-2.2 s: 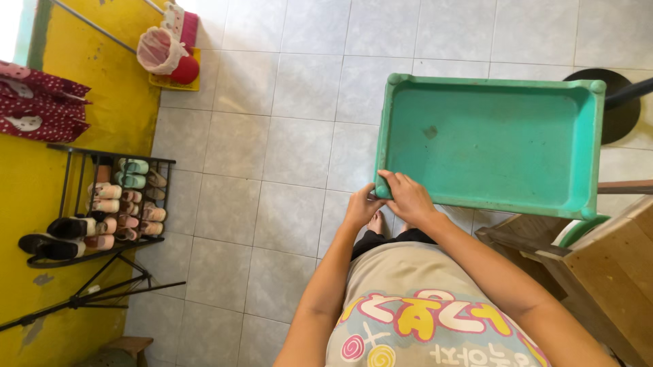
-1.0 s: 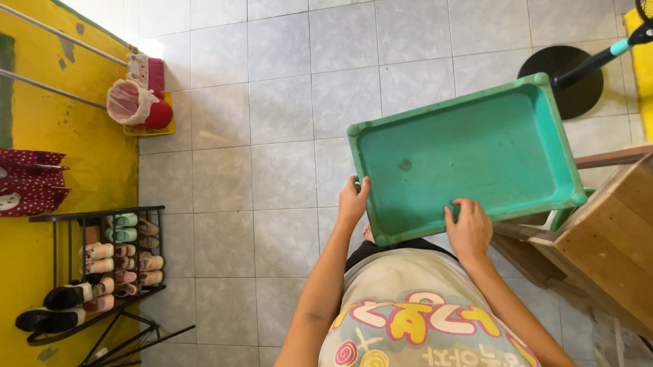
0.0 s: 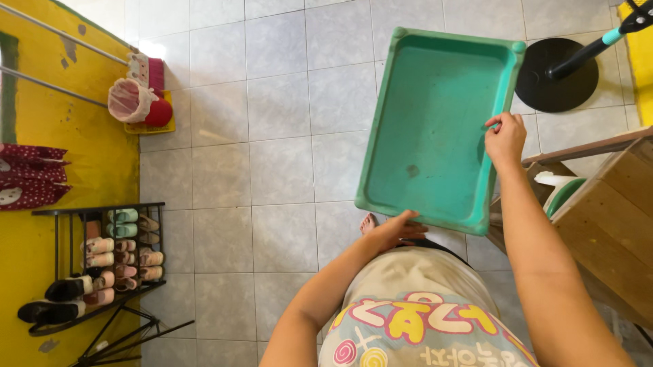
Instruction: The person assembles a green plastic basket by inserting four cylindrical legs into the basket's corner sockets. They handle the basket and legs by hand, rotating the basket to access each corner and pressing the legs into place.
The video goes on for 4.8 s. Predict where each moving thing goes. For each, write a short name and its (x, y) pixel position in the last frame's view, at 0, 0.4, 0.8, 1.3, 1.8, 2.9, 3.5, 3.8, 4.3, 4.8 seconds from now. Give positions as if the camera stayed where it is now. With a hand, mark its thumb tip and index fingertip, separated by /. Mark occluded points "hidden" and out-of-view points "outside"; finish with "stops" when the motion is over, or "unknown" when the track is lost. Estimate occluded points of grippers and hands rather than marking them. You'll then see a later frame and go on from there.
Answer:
green plastic tray: (441, 131) (446, 124) (457, 111) (461, 108) (464, 112) (436, 128) (445, 121) (461, 130) (463, 141) (467, 146)
green slotted basket rack: hidden hidden (387, 149) (387, 144) (390, 136) (379, 174) (398, 181) (413, 192) (358, 160) (359, 162)
left hand: (417, 214)/(423, 224) (379, 215)/(361, 202) (403, 207)/(401, 195) (407, 208)/(404, 197) (394, 174)/(394, 174) (430, 196)/(428, 198) (344, 155)/(336, 137) (362, 184)/(353, 170) (369, 200)/(364, 186) (367, 204)/(366, 191)
right hand: (493, 131)/(490, 125) (390, 204)/(391, 178) (409, 205)/(389, 194) (405, 209)/(399, 196) (401, 212)/(412, 191) (484, 210)/(497, 214) (424, 187)/(420, 169) (434, 192)/(429, 172) (367, 202)/(374, 192) (357, 202)/(376, 189)

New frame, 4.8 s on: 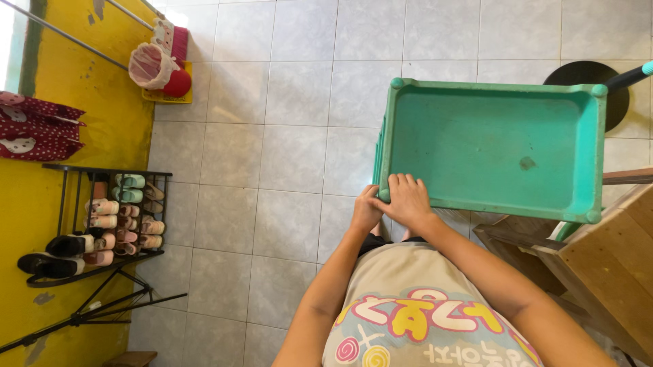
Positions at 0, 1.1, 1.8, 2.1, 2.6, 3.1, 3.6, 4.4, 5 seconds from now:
green plastic tray: (493, 148) (484, 150) (483, 156) (484, 157) (485, 163) (491, 154) (494, 163) (498, 156) (507, 160)
green slotted basket rack: (379, 158) (366, 158) (361, 166) (360, 165) (363, 161) (377, 157) (362, 144) (381, 124) (388, 130)
left hand: (384, 201)/(383, 188) (388, 200)/(385, 191) (382, 202)/(378, 198) (382, 207)/(378, 202) (382, 204)/(378, 195) (393, 189)/(402, 195) (375, 231)/(372, 186) (372, 212)/(377, 185) (380, 215)/(382, 185)
right hand: (375, 199)/(395, 187) (390, 198)/(384, 172) (378, 208)/(369, 194) (377, 210)/(371, 196) (370, 226)/(376, 222) (394, 193)/(380, 197) (395, 198)/(381, 195) stops

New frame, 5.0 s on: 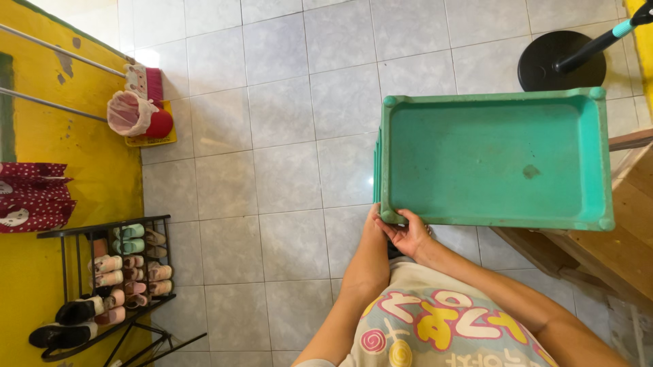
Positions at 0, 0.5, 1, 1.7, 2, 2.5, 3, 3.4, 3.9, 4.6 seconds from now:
green plastic tray: (496, 160) (487, 137) (490, 123) (538, 113) (528, 120) (613, 162) outside outside outside outside
green slotted basket rack: (377, 171) (370, 174) (493, 168) stops
left hand: (380, 232)/(378, 201) (382, 189)/(376, 192) (397, 175)/(386, 162) (396, 161)/(396, 156) (400, 167)/(399, 154) (455, 184)/(451, 157) (527, 221)/(492, 205) (574, 238)/(561, 223) (576, 222)/(563, 211) (563, 203)/(556, 199)
right hand: (397, 208)/(383, 209) (396, 200)/(379, 202) (406, 188)/(390, 188) (399, 209)/(401, 186) (430, 199)/(424, 183) (536, 215)/(531, 204) (599, 269)/(595, 262) (623, 278)/(616, 270) (646, 277)/(636, 269) (633, 259)/(613, 254)

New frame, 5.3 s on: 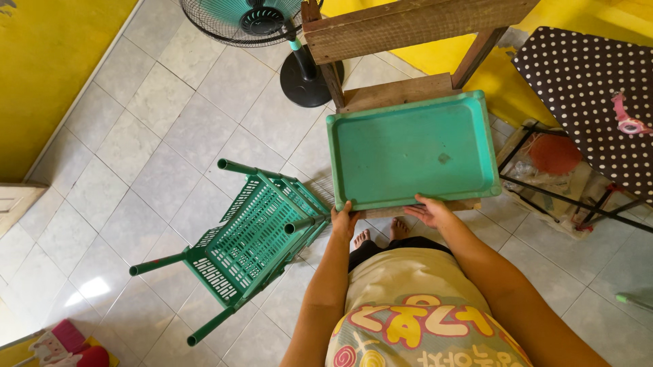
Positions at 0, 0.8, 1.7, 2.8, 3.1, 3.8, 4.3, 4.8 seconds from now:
green slotted basket rack: (257, 239) (257, 239) (257, 239) (238, 254) (239, 254) (229, 255) (231, 246) (220, 250)
green tube leg with sticker: (302, 224) (302, 224) (302, 224) (302, 224) (294, 227) (289, 237) (297, 235) (294, 240)
left hand: (350, 196)/(341, 194) (352, 196)/(334, 199) (348, 198)/(327, 195) (291, 260)/(288, 256) (292, 260)/(289, 256) (303, 230)/(305, 223) (310, 228)/(311, 220) (296, 225)/(308, 224)
right hand: (414, 190)/(410, 194) (423, 189)/(416, 197) (421, 184)/(416, 194) (314, 220)/(323, 206) (308, 213)/(319, 204) (304, 217)/(309, 228) (307, 232)/(315, 232) (307, 234)/(314, 233)

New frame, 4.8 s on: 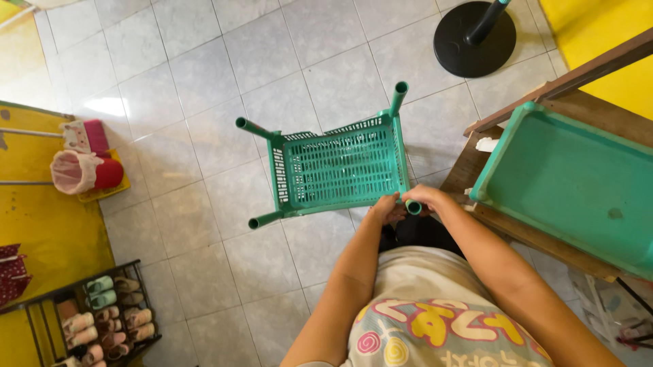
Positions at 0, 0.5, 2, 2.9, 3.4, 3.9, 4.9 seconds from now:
green slotted basket rack: (338, 166) (340, 166) (341, 142) (333, 157) (333, 159) (334, 159) (337, 147)
green tube leg with sticker: (411, 205) (416, 201) (346, 202) (378, 214) (380, 213) (380, 214) (406, 186)
green tube leg: (398, 98) (398, 98) (420, 164) (406, 218) (408, 218) (417, 225) (417, 181)
left hand: (406, 187)/(414, 193) (402, 176)/(416, 183) (341, 181)/(339, 185) (388, 205)/(380, 209) (392, 204)/(382, 208) (395, 201)/(387, 207) (410, 176)/(412, 178)
right hand: (400, 198)/(405, 202) (406, 191)/(411, 203) (414, 167)/(431, 165) (390, 214)/(394, 219) (392, 215)/(397, 214) (396, 225)/(404, 226) (401, 198)/(408, 187)

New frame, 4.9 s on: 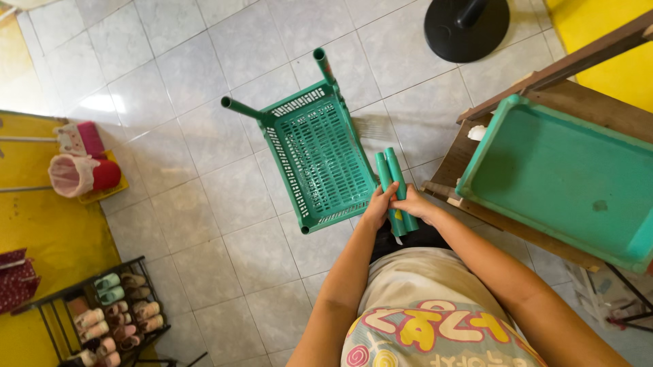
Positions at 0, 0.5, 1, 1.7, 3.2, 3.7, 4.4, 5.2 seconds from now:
green slotted basket rack: (319, 156) (328, 164) (322, 165) (324, 148) (324, 148) (328, 155) (335, 176) (316, 184)
green tube leg with sticker: (391, 195) (364, 226) (350, 230) (359, 200) (519, 164) (525, 160) stops
green tube leg: (402, 190) (370, 218) (354, 222) (366, 192) (501, 164) (514, 157) stops
left hand: (395, 182)/(398, 183) (365, 207)/(363, 207) (350, 215)/(348, 214) (367, 187)/(363, 186) (472, 164)/(470, 148) (396, 185)/(386, 176) (353, 234)/(342, 233) (371, 177)/(391, 181)
right hand: (388, 205)/(395, 192) (378, 189)/(379, 175) (392, 211)/(379, 205) (369, 198)/(367, 189) (493, 172)/(514, 166) (431, 168)/(433, 161) (396, 178)/(402, 172) (392, 199)/(398, 197)

